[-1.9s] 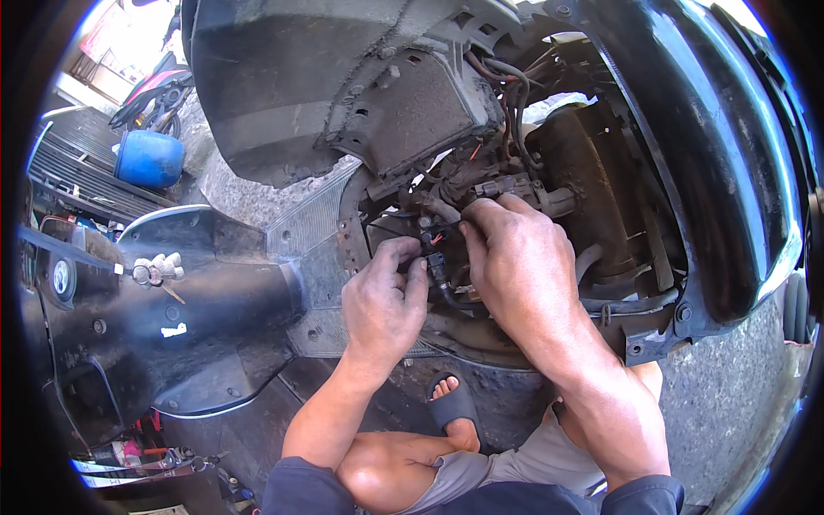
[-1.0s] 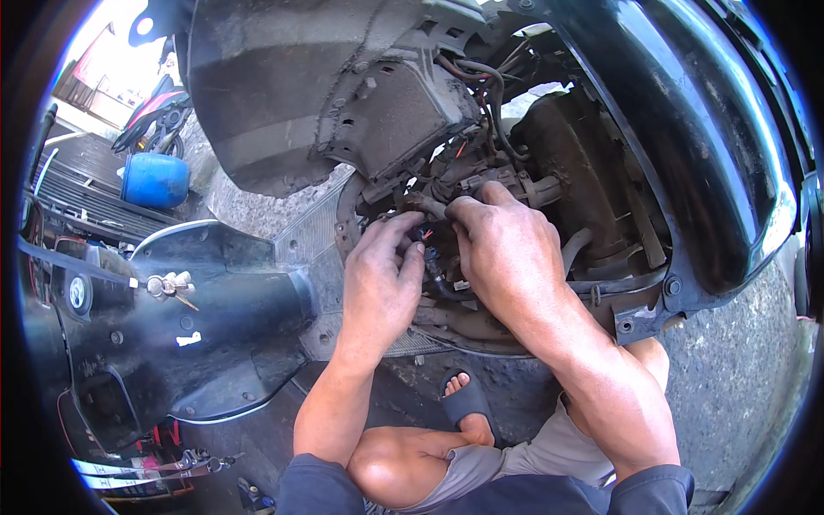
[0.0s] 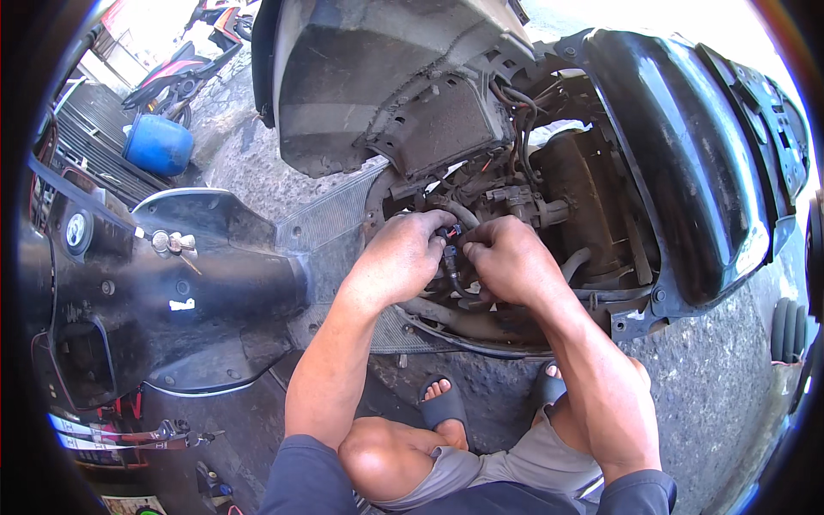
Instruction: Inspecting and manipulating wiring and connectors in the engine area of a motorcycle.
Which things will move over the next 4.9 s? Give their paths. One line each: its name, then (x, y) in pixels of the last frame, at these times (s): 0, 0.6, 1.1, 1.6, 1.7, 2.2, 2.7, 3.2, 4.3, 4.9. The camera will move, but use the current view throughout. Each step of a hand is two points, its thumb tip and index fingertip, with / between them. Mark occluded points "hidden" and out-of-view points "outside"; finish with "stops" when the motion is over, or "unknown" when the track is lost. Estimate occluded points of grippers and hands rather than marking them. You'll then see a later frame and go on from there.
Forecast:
left hand: (439, 240)/(448, 221) (443, 252)/(440, 240) (477, 259)/(477, 245) (477, 249)/(469, 247) (471, 247)/(464, 245) (455, 248)/(450, 246) (443, 256)/(437, 252) (466, 260)/(463, 260) (442, 265)/(434, 258) (446, 268)/(454, 253)
right hand: (472, 247)/(470, 245) (471, 240)/(468, 255) (485, 250)/(478, 249) (497, 241)/(473, 246) (493, 238)/(480, 235) (470, 232)/(455, 216) (467, 221)/(454, 213) (470, 222)/(456, 215) (482, 225)/(474, 217) (473, 255)/(463, 250)

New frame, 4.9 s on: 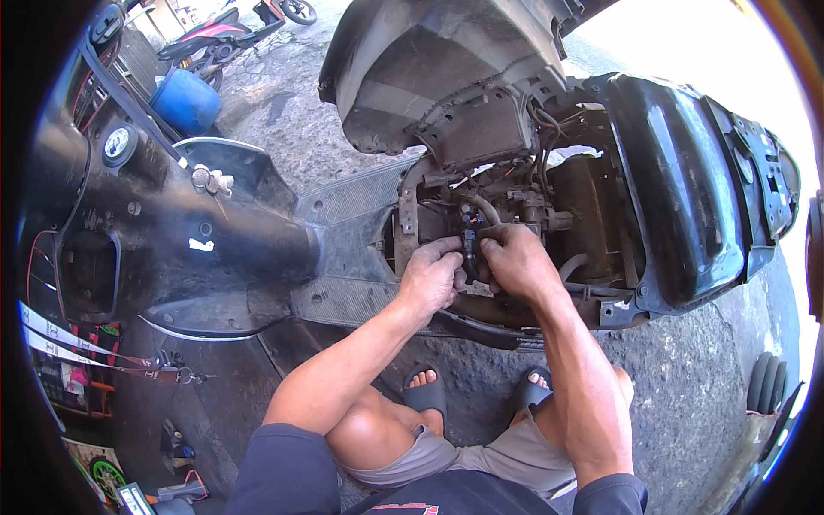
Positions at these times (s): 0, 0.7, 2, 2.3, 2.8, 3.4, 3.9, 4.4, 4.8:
left hand: (460, 254)/(468, 244) (466, 256)/(464, 253) (458, 256)/(452, 241) (462, 259)/(471, 252) (463, 257)/(459, 261) (482, 259)/(471, 237) (480, 246)/(474, 236) (472, 249)/(467, 244) (451, 237)/(447, 235)
right hand: (485, 246)/(476, 243) (490, 243)/(491, 233) (491, 242)/(491, 235) (493, 250)/(492, 237) (490, 249)/(493, 241) (491, 235)/(492, 239) (493, 225)/(492, 220) (487, 223)/(477, 217) (483, 220)/(475, 213)

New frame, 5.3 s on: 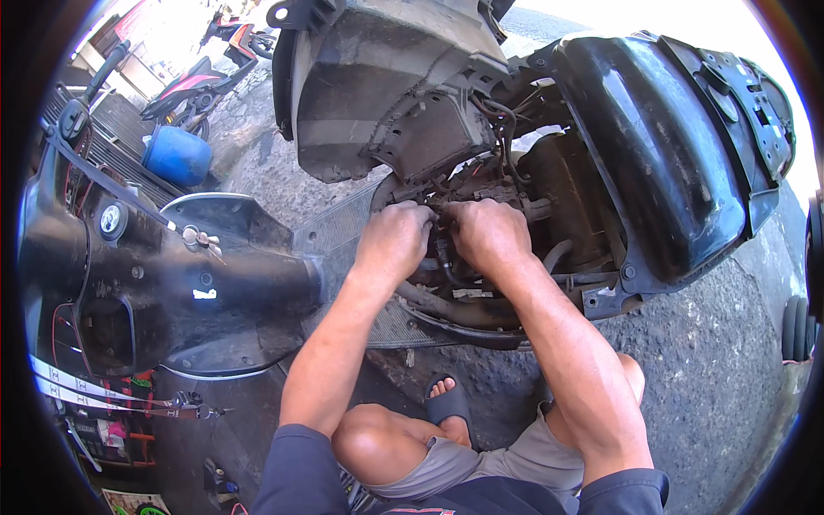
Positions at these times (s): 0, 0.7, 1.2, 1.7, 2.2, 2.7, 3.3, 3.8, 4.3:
left hand: (426, 223)/(427, 216) (439, 221)/(433, 214) (436, 221)/(438, 214) (444, 217)/(434, 218) (421, 215)/(417, 216) (419, 223)/(436, 210) (421, 258)/(417, 240) (432, 259)/(427, 222) (427, 259)/(425, 235)
right hand: (464, 225)/(455, 221) (470, 251)/(474, 248) (444, 345)/(441, 342) (448, 368)/(445, 350) (454, 369)/(452, 358) (458, 372)/(461, 356) (463, 376)/(474, 364) (466, 372)/(475, 365) (475, 374)/(476, 366)

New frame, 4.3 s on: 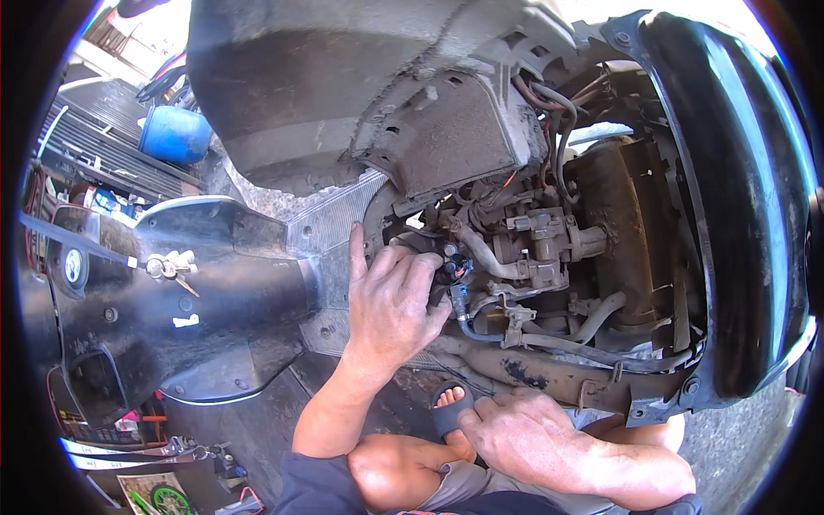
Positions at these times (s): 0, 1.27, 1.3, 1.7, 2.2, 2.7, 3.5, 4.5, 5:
small black plastic connector piece: hidden hidden hidden hidden (425, 348) (437, 430) hidden hidden hidden
left hand: (437, 293)/(436, 266) (440, 305)/(435, 298) (441, 305)/(435, 298) (440, 278)/(432, 275) (389, 343)/(385, 341) (430, 420)/(443, 422) (446, 282)/(450, 264) (431, 263)/(429, 257) (456, 275)/(447, 267)
right hand: (485, 434)/(486, 425) (478, 434)/(483, 423) (478, 433)/(482, 422) (465, 432)/(474, 407) (455, 403)/(467, 367) (446, 452)/(440, 438) (441, 477)/(428, 465) (427, 451)/(432, 442) (450, 454)/(457, 445)

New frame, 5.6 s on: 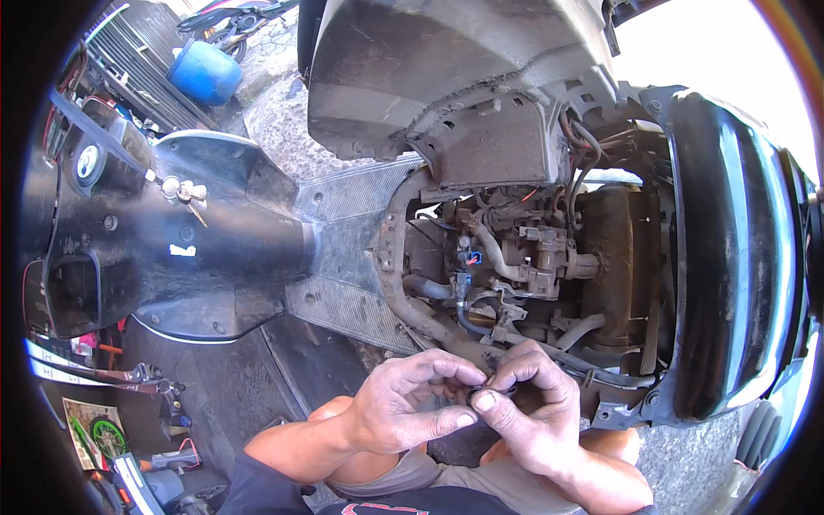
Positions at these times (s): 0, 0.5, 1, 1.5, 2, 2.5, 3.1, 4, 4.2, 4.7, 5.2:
small black plastic connector piece: (478, 390) (446, 376) (468, 350) (462, 359) (467, 366) (460, 370) (457, 359) (459, 350) (458, 363) (457, 354) (452, 366)
left hand: (463, 423)/(476, 375) (431, 373)/(437, 354) (450, 360)/(462, 333) (449, 358)/(453, 345) (454, 368)/(467, 352) (445, 361)/(464, 355) (437, 357)/(458, 348) (448, 339)/(469, 344) (445, 351)/(467, 349) (445, 355)/(454, 343) (445, 358)/(455, 354)
right hand: (471, 400)/(489, 392) (439, 404)/(456, 374) (474, 364)/(478, 345) (472, 376)/(469, 349) (472, 365)/(476, 352) (469, 379)/(461, 356) (464, 368)/(467, 348) (471, 359)/(468, 351) (466, 372)/(468, 362) (462, 361)/(473, 340) (457, 376)/(458, 353)

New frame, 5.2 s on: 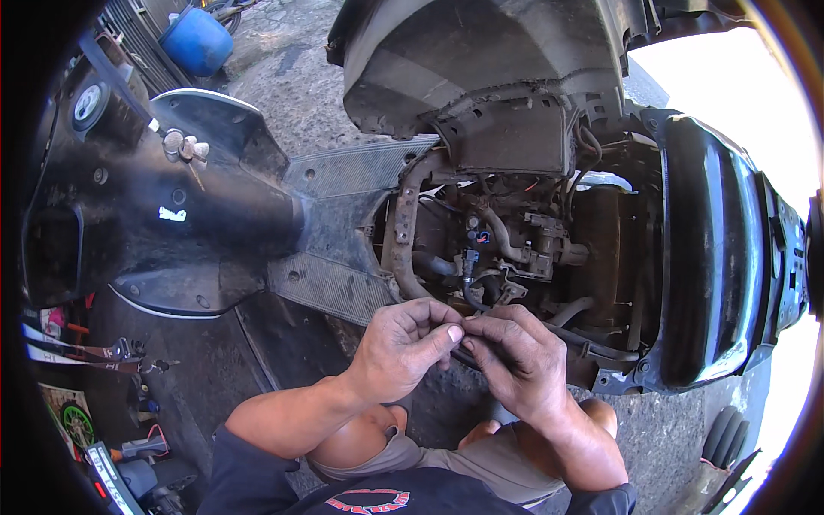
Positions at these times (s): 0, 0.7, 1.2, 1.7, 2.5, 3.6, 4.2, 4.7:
left hand: (456, 327)/(462, 325) (445, 297)/(450, 293) (462, 234)/(448, 231) (463, 231)/(454, 220) (465, 240)/(462, 227) (462, 270)/(471, 254) stops
right hand: (468, 344)/(472, 320) (465, 355)/(470, 338) (425, 383)/(449, 377) (427, 379)/(451, 373) (484, 329)/(492, 324) (509, 248)/(510, 236) (501, 246)/(504, 237) (500, 251)/(505, 238)

